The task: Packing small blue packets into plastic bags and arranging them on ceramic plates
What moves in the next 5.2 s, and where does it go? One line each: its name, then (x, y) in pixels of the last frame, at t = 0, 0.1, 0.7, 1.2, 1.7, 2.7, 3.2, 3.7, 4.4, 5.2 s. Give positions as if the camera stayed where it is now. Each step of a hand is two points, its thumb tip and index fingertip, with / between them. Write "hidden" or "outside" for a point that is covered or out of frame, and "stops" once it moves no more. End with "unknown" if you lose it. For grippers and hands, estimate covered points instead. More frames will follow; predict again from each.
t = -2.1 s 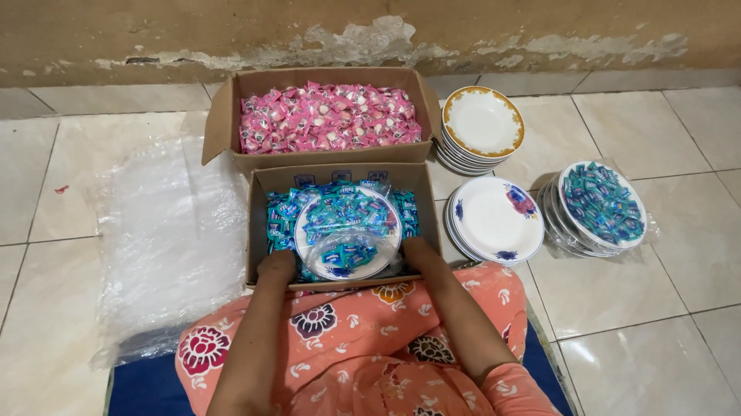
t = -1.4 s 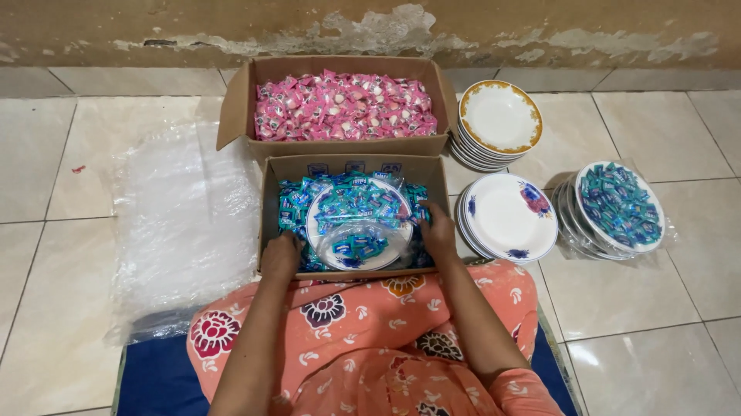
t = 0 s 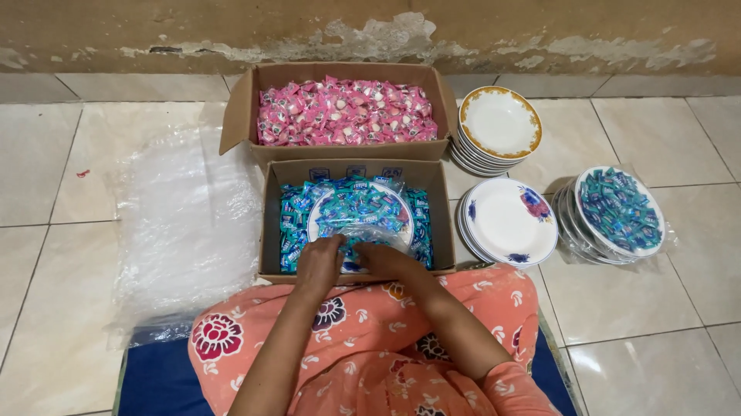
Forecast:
left hand: (340, 253)/(345, 241) (349, 254)/(356, 246) (385, 258)/(366, 244) (304, 278)/(299, 262) (303, 260)/(303, 263) (309, 249)/(308, 240) (357, 258)/(358, 246) (315, 226)/(317, 215) (305, 268)/(301, 267) (300, 246)/(296, 237)
right hand: (359, 260)/(351, 245) (369, 256)/(359, 246) (422, 221)/(412, 215) (413, 264)/(412, 260) (416, 264)/(420, 259) (374, 261)/(365, 248) (371, 265)/(366, 256) (419, 215)/(412, 209) (413, 264)/(416, 260) (425, 227)/(424, 224)

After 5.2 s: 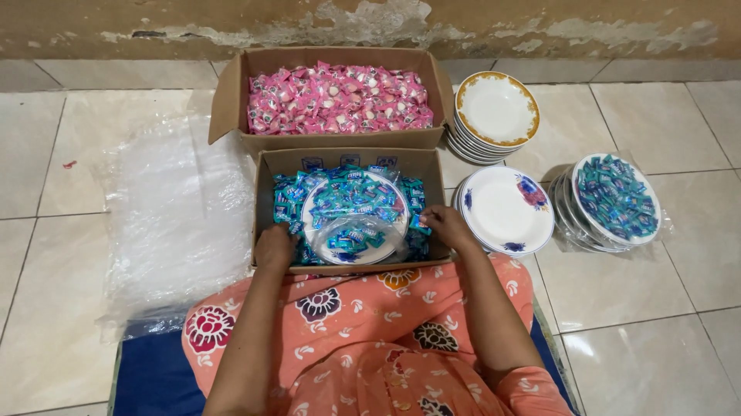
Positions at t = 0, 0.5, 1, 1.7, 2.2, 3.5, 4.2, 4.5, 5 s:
small blue candy packet: hidden hidden hidden hidden hidden (430, 223) (429, 220) (395, 239) hidden
left hand: (294, 238)/(289, 229) (291, 236)/(264, 203) (297, 231)/(291, 220) (353, 257)/(348, 255) (298, 215)/(301, 209) (285, 234)/(290, 219) (290, 227)/(291, 222) (307, 225)/(306, 215) (366, 260)/(352, 269)
right hand: (419, 218)/(419, 214) (428, 214)/(427, 209) (376, 245)/(370, 236) (381, 236)/(368, 229) (411, 223)/(408, 210) (423, 228)/(427, 221) (425, 224)/(426, 211) (387, 241)/(385, 237) (369, 259)/(366, 252)

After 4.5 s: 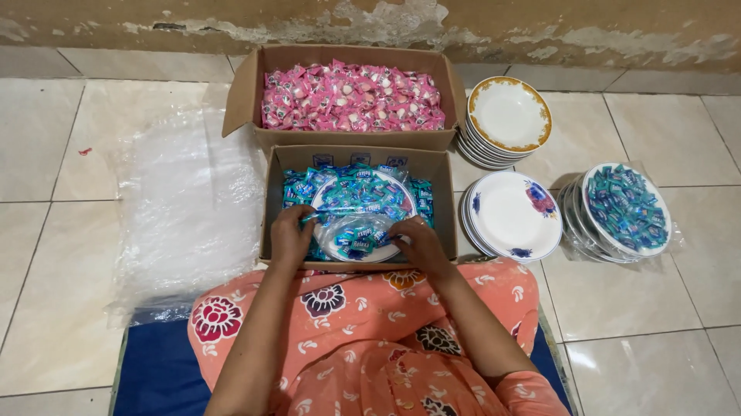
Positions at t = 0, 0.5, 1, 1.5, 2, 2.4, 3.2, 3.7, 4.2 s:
small blue candy packet: hidden hidden hidden hidden hidden hidden (431, 220) (443, 220) (413, 228)
left hand: (313, 220)/(313, 210) (369, 258)/(355, 266) (367, 256)/(349, 237) (344, 244)/(348, 241) (310, 263)/(309, 235) (305, 249)/(303, 251) (309, 251)/(308, 236) (300, 250)/(298, 250) (318, 234)/(324, 222)
right hand: (391, 240)/(389, 235) (373, 256)/(370, 250) (367, 256)/(364, 233) (359, 253)/(357, 233) (413, 226)/(415, 218) (416, 262)/(419, 256) (432, 220)/(431, 222) (439, 218)/(436, 206) (408, 236)/(409, 223)

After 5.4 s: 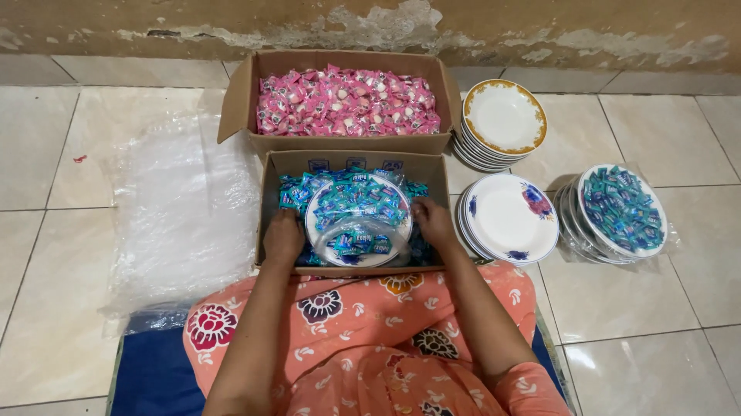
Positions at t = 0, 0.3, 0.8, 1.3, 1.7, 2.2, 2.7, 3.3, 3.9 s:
small blue candy packet: hidden hidden hidden (298, 226) (315, 234) (349, 235) hidden hidden hidden
left hand: (298, 224)/(296, 216) (310, 274)/(305, 269) (299, 249)/(298, 252) (288, 233)/(300, 216) (316, 242)/(318, 225) (349, 241)/(351, 228) (354, 255)/(354, 254) (362, 255)/(358, 246) (321, 271)/(303, 240)
right hand: (416, 209)/(412, 200) (408, 260)/(412, 260) (417, 248)/(413, 250) (414, 262)/(417, 259) (416, 263)/(412, 265) (420, 253)/(415, 253) (385, 249)/(377, 238) (369, 259)/(367, 246) (406, 254)/(412, 218)

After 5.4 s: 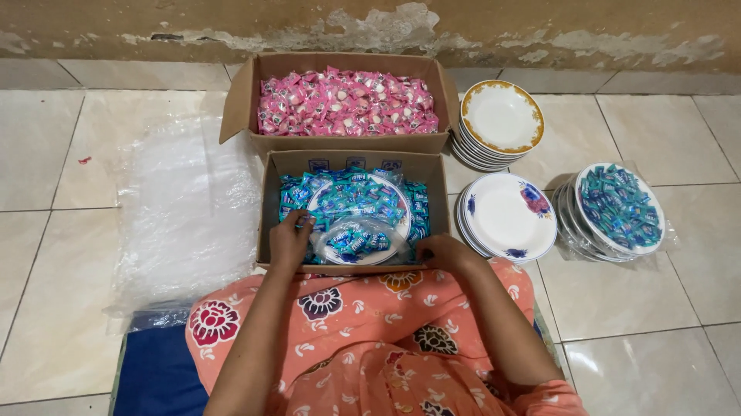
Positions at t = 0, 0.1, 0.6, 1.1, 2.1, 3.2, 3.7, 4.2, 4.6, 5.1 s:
clear plastic bag: (359, 217) (359, 217) (360, 218) (360, 218) (360, 222) (363, 233) (365, 241) (365, 242) (371, 250) (381, 268)
left hand: (311, 219)/(307, 213) (330, 229)/(328, 224) (336, 237)/(343, 229) (327, 252)/(328, 234) (317, 259)/(310, 254) (301, 286)/(307, 279) (302, 310)/(306, 309) (297, 228)/(295, 221) (316, 239)/(316, 243) (309, 240)/(306, 238)
right hand: (425, 264)/(419, 257) (423, 256)/(416, 250) (363, 260)/(356, 254) (348, 267)/(342, 256) (414, 245)/(418, 248) (437, 268)/(441, 262) (451, 286)/(443, 278) (431, 211)/(431, 200) (409, 232)/(413, 231) (423, 236)/(422, 225)

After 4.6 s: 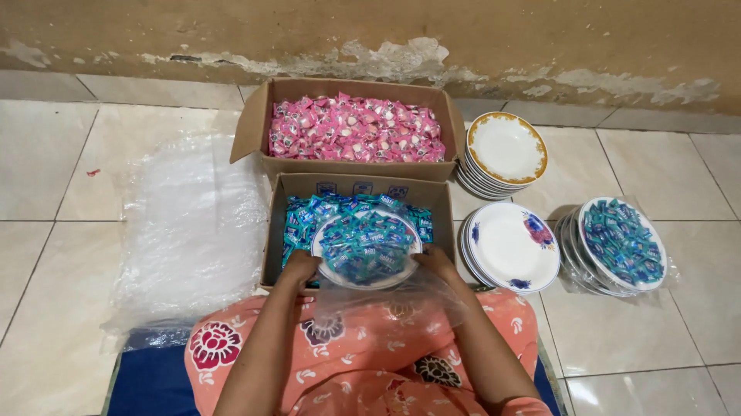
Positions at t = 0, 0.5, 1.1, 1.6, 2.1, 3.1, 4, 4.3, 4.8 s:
white floral ceramic plate: (367, 248) (373, 251) (349, 228) (381, 256) (390, 271) (367, 319) (587, 298) (606, 318) (685, 306)
clear plastic bag: (374, 272) (385, 293) (359, 278) (377, 267) (385, 274) (367, 313) (588, 298) (605, 319) (685, 308)
left hand: (320, 259)/(319, 262) (314, 262)/(311, 259) (288, 246)/(280, 232) (311, 272)/(314, 256) (303, 285)/(307, 255) (290, 324)/(325, 312) (341, 255)/(325, 241) (339, 258)/(325, 244) (345, 259)/(332, 244)
right hand: (413, 255)/(416, 254) (429, 262)/(427, 251) (429, 317)/(432, 308) (446, 259)/(423, 257) (449, 274)/(435, 265) (431, 331)/(407, 306) (600, 351)/(606, 331) (605, 352)/(610, 346) (671, 347)/(689, 341)

